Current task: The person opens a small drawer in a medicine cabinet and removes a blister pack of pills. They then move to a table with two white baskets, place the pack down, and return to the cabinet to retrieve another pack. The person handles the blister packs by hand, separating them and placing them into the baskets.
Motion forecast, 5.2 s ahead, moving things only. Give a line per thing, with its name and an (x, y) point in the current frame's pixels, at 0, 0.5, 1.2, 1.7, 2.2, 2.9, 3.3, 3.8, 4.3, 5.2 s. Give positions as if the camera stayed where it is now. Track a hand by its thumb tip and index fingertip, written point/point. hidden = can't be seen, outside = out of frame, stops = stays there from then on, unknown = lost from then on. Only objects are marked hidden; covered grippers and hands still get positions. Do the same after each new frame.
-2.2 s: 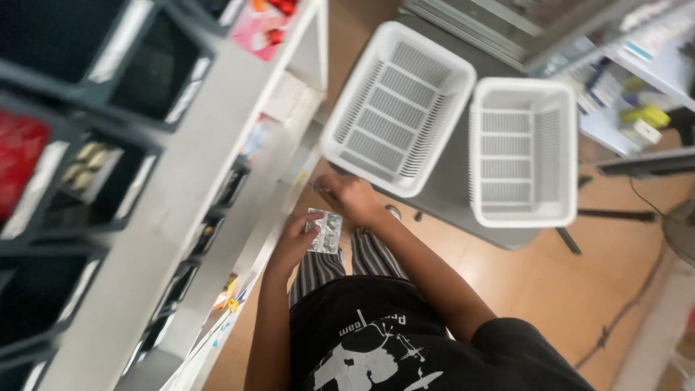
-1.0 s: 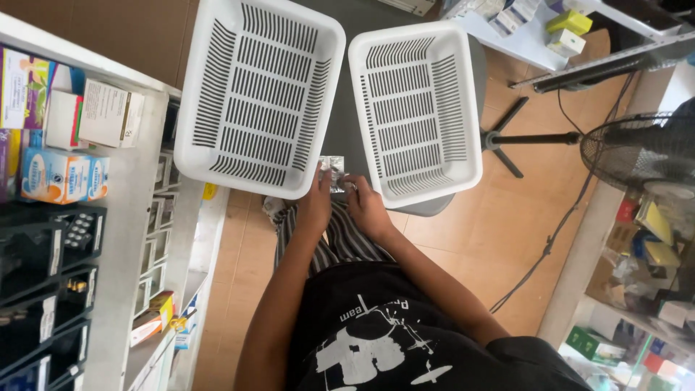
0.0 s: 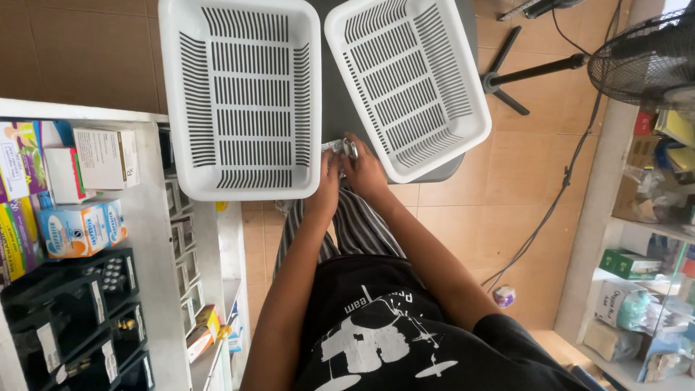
small metal hand tool: (350, 149) (352, 175) (346, 160) (347, 166) (341, 152) (361, 180) (361, 178) (350, 170) (346, 165) (339, 151)
left hand: (335, 158)/(331, 150) (333, 160)/(328, 152) (329, 174)/(330, 154) (329, 173)/(329, 155) (329, 166)/(327, 154) (324, 170)/(332, 146) (328, 163)/(330, 143) (328, 170)/(326, 150) stops
right hand: (343, 156)/(349, 133) (348, 182)/(352, 159) (339, 167)/(345, 145) (341, 176)/(347, 152) (336, 158)/(341, 137) (353, 187)/(357, 166) (354, 184)/(358, 162) (344, 178)/(349, 156) (342, 174)/(346, 151) (337, 157)/(340, 137)

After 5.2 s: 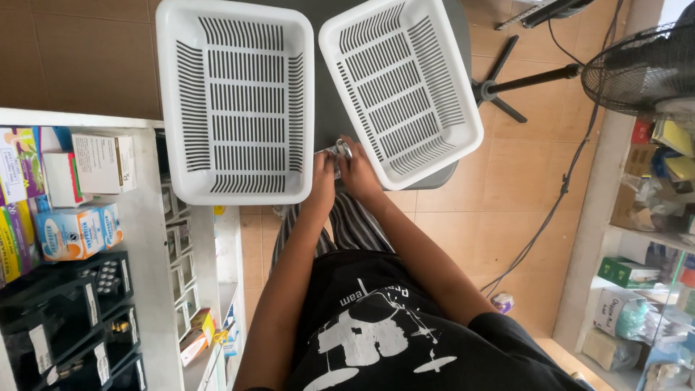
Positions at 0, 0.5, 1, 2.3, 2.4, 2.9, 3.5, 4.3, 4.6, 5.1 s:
small metal hand tool: (343, 150) (353, 163) (360, 178) (340, 159) (338, 153) (352, 168) (376, 179) (367, 166) (362, 172) (357, 163)
left hand: (329, 167)/(329, 153) (331, 159)/(331, 145) (325, 168)/(332, 146) (322, 179)/(328, 160) (323, 178)/(329, 160) (326, 170)/(331, 150) (347, 171)/(345, 149) stops
right hand: (341, 156)/(344, 136) (348, 170)/(355, 150) (354, 184)/(360, 164) (335, 165)/(337, 145) (332, 159)/(335, 139) (346, 174)/(352, 152) (368, 184)/(373, 167) (361, 172)/(365, 153) (356, 178)/(364, 158) (352, 170)/(358, 150)

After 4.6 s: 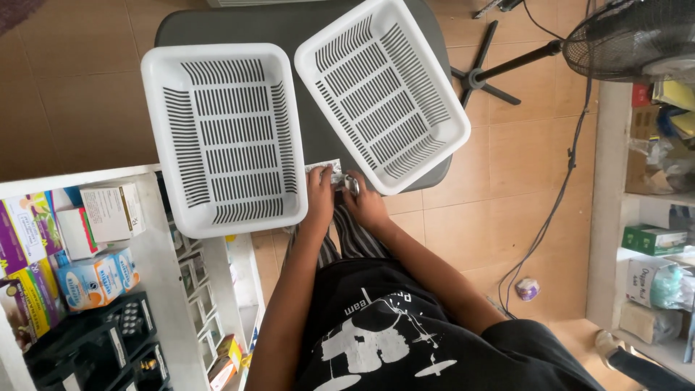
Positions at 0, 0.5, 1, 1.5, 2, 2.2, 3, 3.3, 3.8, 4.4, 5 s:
small metal hand tool: (351, 184) (343, 177) (337, 174) (335, 175) (345, 190) (345, 182) (337, 176) (340, 179) (343, 180) (343, 190) (343, 188)
right hand: (345, 190)/(351, 171) (339, 183)/(343, 163) (336, 178)/(337, 157) (335, 179)/(340, 159) (342, 195)/(347, 174) (341, 184)/(345, 166) (336, 179)/(341, 162) (336, 181)/(340, 164) (341, 182)/(345, 163) (340, 192)/(345, 172) (341, 190)/(347, 172)

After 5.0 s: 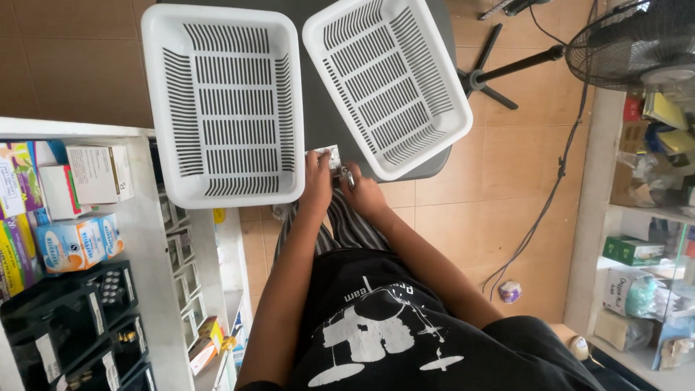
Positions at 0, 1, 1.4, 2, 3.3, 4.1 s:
silver foil blister pack: (327, 159) (322, 182) (227, 269) outside (224, 287) (523, 341)
small metal hand tool: (346, 175) (346, 186) (190, 260) (102, 304) outside hidden
left hand: (326, 170)/(326, 151) (328, 193)/(332, 183) (226, 273)/(233, 274) outside (167, 321)/(125, 293) (527, 309)/(529, 305)
right hand: (343, 181)/(349, 163) (351, 184)/(348, 170) (209, 224)/(203, 224) (114, 288)/(120, 274) (248, 253)/(229, 239) (543, 351)/(536, 340)

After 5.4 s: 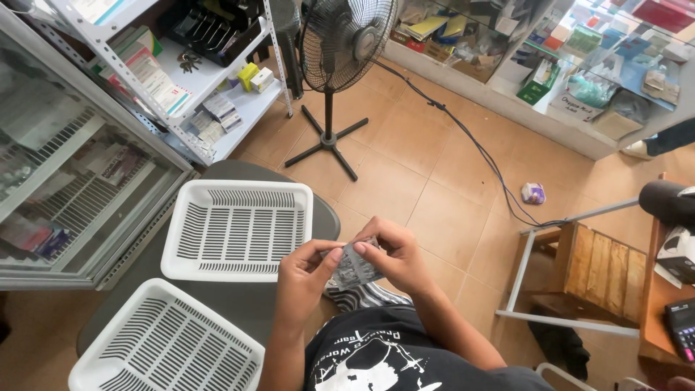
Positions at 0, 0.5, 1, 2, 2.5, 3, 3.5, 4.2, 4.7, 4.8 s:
silver foil blister pack: (354, 263) (350, 265) (348, 257) (382, 245) (389, 252) (384, 252) (300, 240) (158, 374) outside outside
left hand: (339, 253)/(343, 248) (329, 256)/(335, 249) (316, 246)/(326, 238) (370, 261)/(373, 256) (389, 275)/(386, 253) (380, 276)/(376, 258) (303, 270)/(294, 253) outside outside outside
right hand: (359, 248)/(359, 249) (357, 247)/(357, 249) (360, 228)/(361, 234) (401, 271)/(407, 271) (405, 277)/(411, 274) (406, 276)/(409, 276) (333, 253)/(335, 263) (172, 354)/(162, 352) outside outside

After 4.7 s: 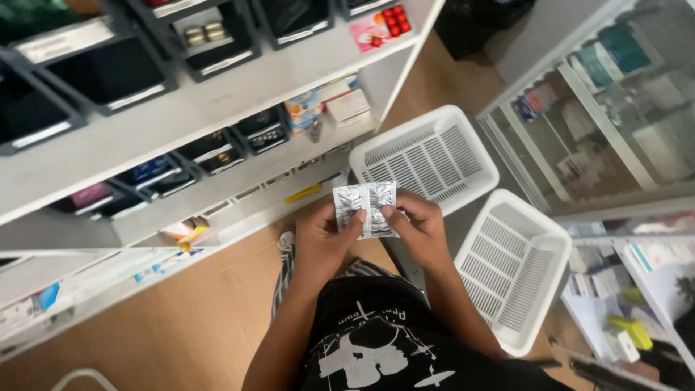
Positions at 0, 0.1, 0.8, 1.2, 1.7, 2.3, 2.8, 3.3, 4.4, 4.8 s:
silver foil blister pack: (365, 210) (353, 207) (344, 188) (345, 194) (322, 203) (305, 187) (288, 180) (366, 149) (317, 112) (348, 86)
left hand: (363, 215)/(363, 207) (348, 211)/(347, 202) (333, 194)/(333, 193) (328, 190)/(330, 188) (319, 187)/(302, 159) (288, 188)/(302, 185) (273, 182)/(288, 179) (338, 164)/(342, 145) (303, 121)/(297, 93) (338, 93)/(328, 61)
right hand: (385, 211)/(378, 208) (375, 207)/(366, 205) (365, 184)/(365, 188) (383, 184)/(373, 177) (340, 222)/(350, 170) (319, 212)/(328, 174) (320, 200)/(316, 190) (374, 184)/(371, 182) (375, 61)/(371, 40) (391, 75)/(374, 48)

